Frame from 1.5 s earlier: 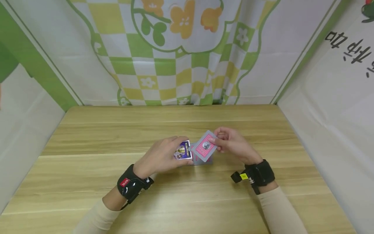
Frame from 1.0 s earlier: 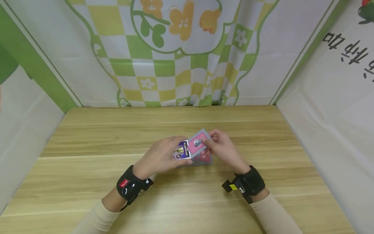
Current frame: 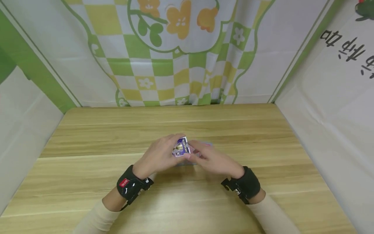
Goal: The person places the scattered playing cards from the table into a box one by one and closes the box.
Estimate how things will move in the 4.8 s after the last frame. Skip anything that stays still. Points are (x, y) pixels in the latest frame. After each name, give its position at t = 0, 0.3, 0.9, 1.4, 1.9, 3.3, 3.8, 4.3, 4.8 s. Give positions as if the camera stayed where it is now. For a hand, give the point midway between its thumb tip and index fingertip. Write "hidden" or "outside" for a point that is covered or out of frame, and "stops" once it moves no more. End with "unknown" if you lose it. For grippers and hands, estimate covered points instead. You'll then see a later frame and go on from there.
purple playing card box: (181, 148) (182, 150) (181, 150) (182, 152) (182, 150) (180, 149) (181, 151) (181, 149) (167, 150)
pink-backed playing card: (205, 152) (205, 152) (209, 148) (203, 145) (193, 147) hidden hidden hidden hidden
pink-backed playing card: hidden hidden (198, 152) hidden hidden (206, 148) (202, 145) (189, 146) hidden
left hand: (183, 147) (185, 149) (184, 150) (186, 152) (185, 150) (183, 149) (186, 150) (184, 149) (172, 150)
right hand: (181, 149) (201, 148) (204, 146) (198, 144) (182, 149) (204, 142) (200, 138) (180, 149) (195, 144)

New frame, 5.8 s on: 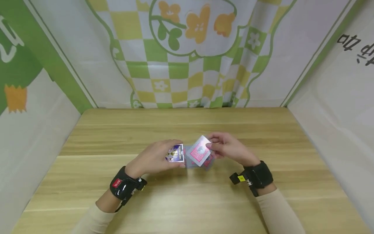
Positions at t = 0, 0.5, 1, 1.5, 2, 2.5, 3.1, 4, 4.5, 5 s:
pink-backed playing card: (200, 150) (195, 146) (186, 147) hidden hidden hidden hidden hidden hidden hidden
pink-backed playing card: (207, 160) (207, 160) (207, 158) (208, 156) (212, 154) (200, 151) (193, 146) hidden hidden hidden
right hand: (201, 143) (196, 141) (182, 148) (202, 155) (207, 151) (193, 149) (185, 146) (209, 151) (203, 144) (200, 143)

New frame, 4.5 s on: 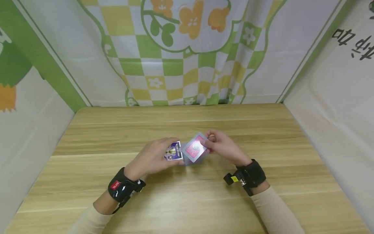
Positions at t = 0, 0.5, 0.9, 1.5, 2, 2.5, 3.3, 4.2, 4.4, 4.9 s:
pink-backed playing card: (196, 147) (194, 146) (188, 144) hidden hidden hidden hidden hidden hidden hidden
pink-backed playing card: hidden hidden hidden (202, 149) (203, 148) (196, 142) hidden hidden hidden hidden
pink-backed playing card: hidden hidden hidden hidden (198, 152) (198, 152) (198, 152) (201, 152) (204, 144) (194, 146)
right hand: (198, 142) (195, 141) (189, 142) (198, 147) (204, 145) (196, 140) (172, 152) (202, 150) (199, 144) (190, 143)

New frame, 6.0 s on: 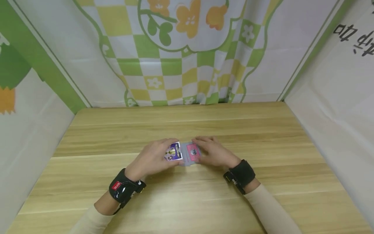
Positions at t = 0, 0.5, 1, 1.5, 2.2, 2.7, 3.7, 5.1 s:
pink-backed playing card: (193, 153) (196, 150) (191, 143) (193, 143) hidden hidden hidden hidden
pink-backed playing card: hidden hidden (193, 155) (193, 155) (193, 155) (195, 155) (197, 139) (186, 141)
right hand: (189, 149) (198, 142) (195, 138) (195, 138) (178, 152) (194, 153) (193, 138) (181, 142)

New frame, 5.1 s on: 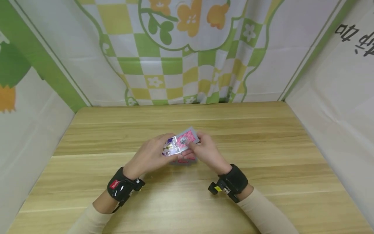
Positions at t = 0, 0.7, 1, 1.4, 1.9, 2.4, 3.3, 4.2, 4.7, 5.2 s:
pink-backed playing card: (191, 156) (191, 156) (191, 151) (192, 151) (199, 141) (191, 142) hidden hidden hidden hidden
pink-backed playing card: (182, 153) (182, 153) (182, 153) (182, 153) (182, 153) (182, 153) (182, 153) (190, 146) (190, 142) (180, 144)
right hand: (181, 141) (180, 146) (189, 145) (190, 149) (193, 142) (185, 142) (175, 146) (193, 143) (190, 134) (174, 145)

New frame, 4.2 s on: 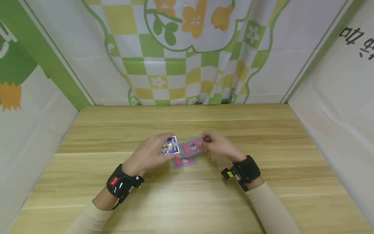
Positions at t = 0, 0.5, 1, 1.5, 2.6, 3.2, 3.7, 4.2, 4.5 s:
purple playing card box: (170, 146) (171, 148) (172, 147) (171, 146) (171, 147) (172, 151) (174, 153) (175, 149) (175, 147)
pink-backed playing card: (192, 146) (192, 142) (182, 144) hidden hidden hidden hidden hidden hidden
pink-backed playing card: (184, 161) (184, 161) (184, 161) (184, 161) (197, 137) (192, 151) (190, 150) hidden hidden
left hand: (173, 146) (175, 148) (175, 146) (173, 145) (174, 146) (177, 150) (180, 151) (177, 148) (176, 146)
right hand: (195, 143) (192, 135) (176, 145) (177, 146) (192, 136) (184, 148) (182, 145) (167, 150) (168, 150)

